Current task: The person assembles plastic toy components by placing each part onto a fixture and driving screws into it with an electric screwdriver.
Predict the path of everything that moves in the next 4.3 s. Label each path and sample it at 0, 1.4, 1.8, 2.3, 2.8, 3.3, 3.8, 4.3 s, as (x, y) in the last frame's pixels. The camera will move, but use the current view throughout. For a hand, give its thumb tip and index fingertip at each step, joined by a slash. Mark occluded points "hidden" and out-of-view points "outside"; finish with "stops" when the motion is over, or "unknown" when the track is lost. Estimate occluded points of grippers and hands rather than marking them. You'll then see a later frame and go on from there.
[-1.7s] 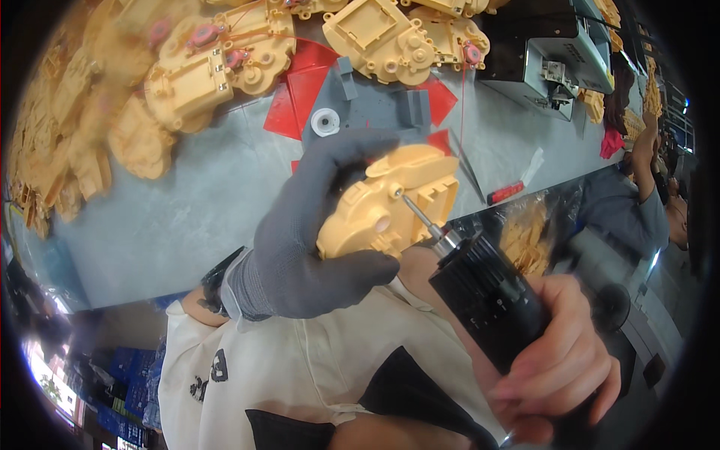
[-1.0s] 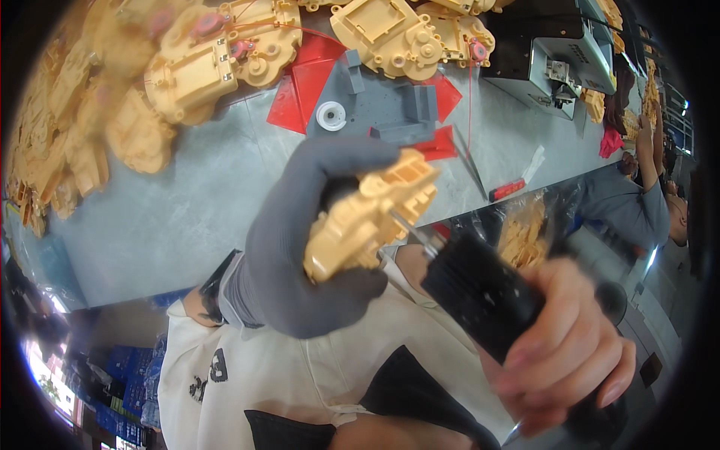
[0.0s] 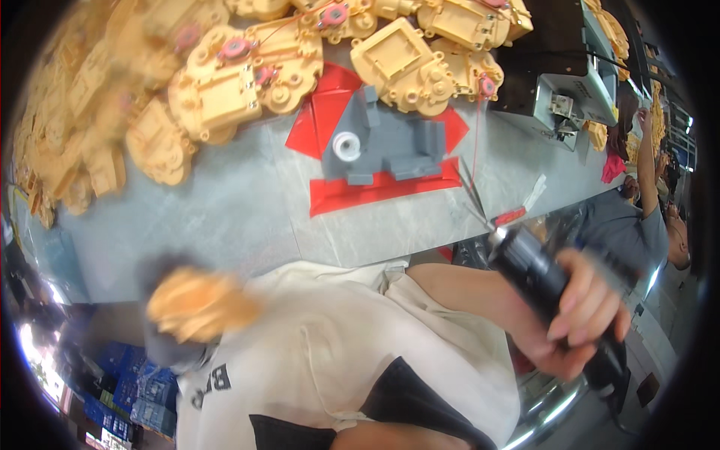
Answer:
black electric screwdriver: (559, 301) (561, 302) (558, 295) (560, 287) (560, 275) (607, 269) (638, 198) (566, 286)
yellow plastic toy housing: (403, 67) (420, 60) (438, 139) (432, 154) (421, 144) (438, 147) (414, 148) (408, 146)
left hand: (480, 255)/(523, 198) (412, 85)/(422, 53) (373, 162)/(432, 161) (395, 180)/(449, 123) (405, 176)/(431, 101) (428, 188)/(450, 111) (397, 187)/(394, 112) (384, 183)/(399, 121)
right hand: (587, 359)/(623, 328) (572, 310)/(598, 292) (574, 304)/(596, 287) (575, 292)/(597, 272) (575, 277)/(599, 255) (623, 265)/(636, 256) (632, 167)/(650, 167) (545, 311)/(642, 270)

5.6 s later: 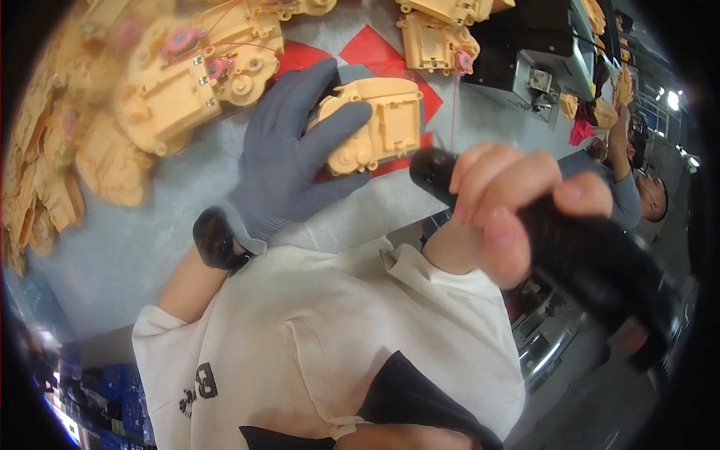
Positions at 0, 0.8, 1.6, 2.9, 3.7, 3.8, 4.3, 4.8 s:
black electric screwdriver: (540, 236) (618, 164) (491, 303) (578, 221) (560, 242) (555, 246) (553, 203) (549, 195)
left hand: (355, 170)/(368, 108) (344, 166)/(345, 93) (346, 167)/(354, 96) (355, 164)/(336, 85) (339, 164)/(332, 84) (340, 167)/(331, 91) (354, 177)/(352, 141) (347, 161)/(338, 145)
right hand: (502, 229)/(590, 182) (607, 139)/(626, 139) (421, 295)/(536, 280) (576, 181)/(605, 179) (566, 231)/(598, 211) (566, 255)/(617, 215) (565, 203)/(609, 116) (568, 206)/(616, 120)

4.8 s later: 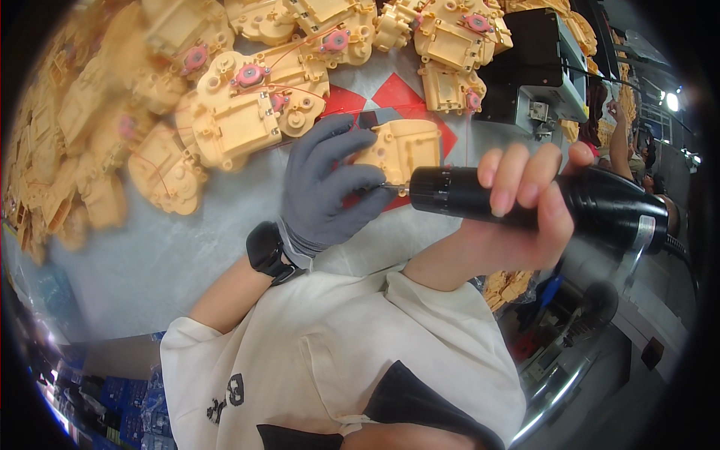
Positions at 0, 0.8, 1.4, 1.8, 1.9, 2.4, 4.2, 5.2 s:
black electric screwdriver: (540, 199) (542, 199) (545, 206) (550, 179) (549, 176) (545, 158) (526, 181) (534, 226)
yellow plastic toy housing: (396, 155) (396, 155) (395, 158) (399, 157) (397, 158) (399, 158) (203, 334) hidden
yellow plastic toy housing: (238, 110) (238, 110) (238, 110) (238, 110) (238, 110) (238, 110) (238, 110) (390, 166)
left hand: (381, 190)/(375, 175) (378, 188)/(374, 173) (392, 197)/(372, 127) (386, 191)/(371, 121) (386, 192)/(370, 122) (388, 193)/(372, 122) (192, 335)/(178, 332) (386, 176)/(371, 123)
right hand: (555, 206)/(586, 134) (555, 199)/(589, 131) (542, 201)/(596, 132) (525, 150)/(576, 89) (521, 142)/(570, 81) (511, 125)/(560, 67) (546, 195)/(553, 142) (537, 220)/(550, 200)

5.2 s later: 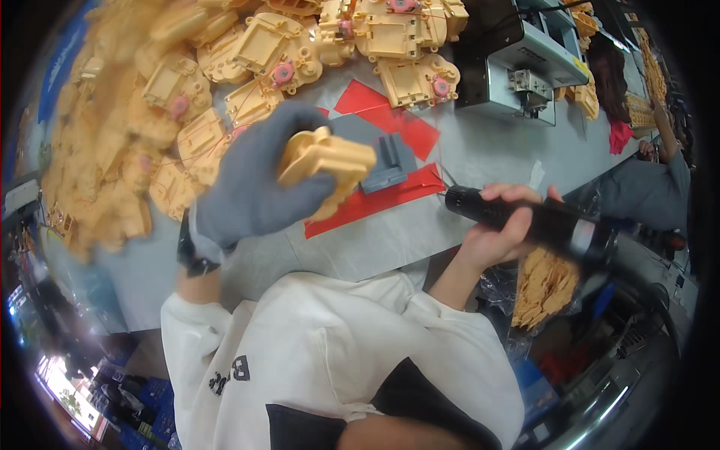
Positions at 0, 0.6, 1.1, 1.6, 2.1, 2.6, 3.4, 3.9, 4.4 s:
black electric screwdriver: (533, 222) (532, 221) (531, 230) (626, 115) (641, 197) (617, 107) (620, 125) (520, 245) (495, 218)
yellow plastic toy housing: (324, 169) (363, 155) (373, 157) (353, 160) (361, 160) (355, 160) (357, 161) (364, 159) (366, 160)
left hand: (326, 180)/(316, 132) (361, 151)/(382, 117) (409, 177)/(401, 98) (360, 209)/(332, 147) (352, 201)/(331, 147) (350, 200)/(326, 145) (355, 198)/(328, 141) (355, 198)/(332, 137) (356, 199)/(333, 138)
right hand: (530, 212)/(557, 189) (516, 206)/(550, 183) (506, 210)/(551, 188) (633, 88)/(635, 82) (664, 190)/(666, 146) (606, 79)/(609, 75) (620, 99)/(619, 90) (545, 326)/(573, 148) (504, 252)/(519, 109)

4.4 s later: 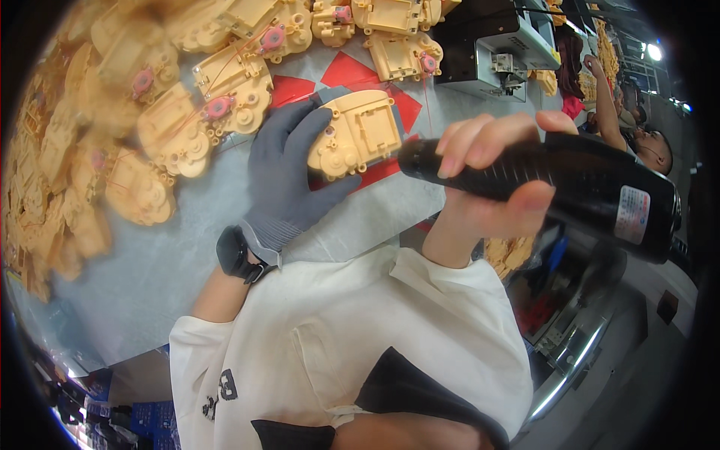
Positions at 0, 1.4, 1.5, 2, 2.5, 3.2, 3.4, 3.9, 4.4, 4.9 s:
black electric screwdriver: (538, 180) (585, 187) (606, 189) (588, 104) (508, 250) (452, 247) (445, 229) (586, 181) (589, 141) (524, 88)
right hand: (558, 206)/(545, 95) (613, 202)/(611, 143) (630, 212)/(634, 154) (595, 87)/(593, 81) (516, 323)/(561, 189) (440, 329)/(469, 179) (433, 317)/(454, 162) (618, 214)/(609, 144) (602, 143)/(590, 96) (552, 134)/outside

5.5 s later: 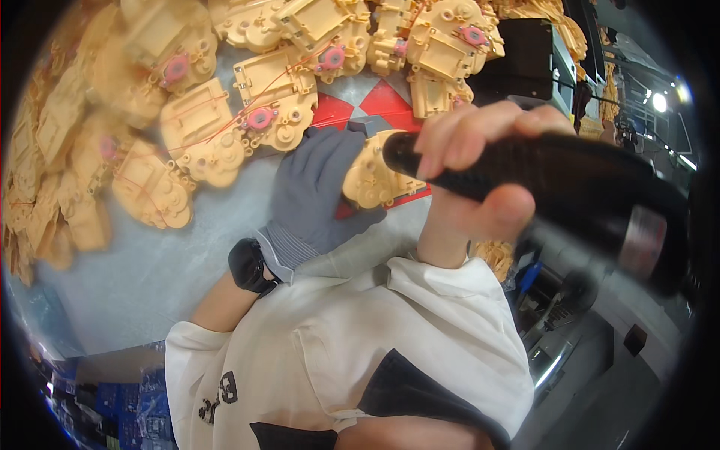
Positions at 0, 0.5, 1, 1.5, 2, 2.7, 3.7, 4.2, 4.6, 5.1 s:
black electric screwdriver: (534, 182) (557, 255) (523, 216) (514, 220) (519, 287) (504, 346) (512, 344) (535, 290) (599, 186) (577, 217)
yellow plastic toy housing: (382, 171) (392, 165) (326, 396) hidden hidden hidden hidden hidden hidden hidden
yellow plastic toy housing: (452, 43) (452, 43) (452, 43) (452, 43) (463, 65) (286, 183) (393, 167) (382, 162) (373, 159) (380, 164)
left hand: (370, 209)/(360, 136) (387, 193)/(358, 124) (376, 148)/(329, 41) (411, 40)/outside (468, 78)/(495, 6) (272, 216)/(237, 144) (352, 151)/(403, 130) (382, 186)/(394, 134) (362, 195)/(364, 140) (371, 204)/(370, 149)
right hand: (525, 218)/(522, 89) (580, 281)/(592, 225) (508, 214)/(522, 169) (495, 207)/(519, 185) (517, 301)/(540, 267) (510, 386)/(507, 371) (532, 398)/(511, 394) (551, 314)/(556, 298) (615, 168)/(618, 165) (590, 211)/(597, 189)

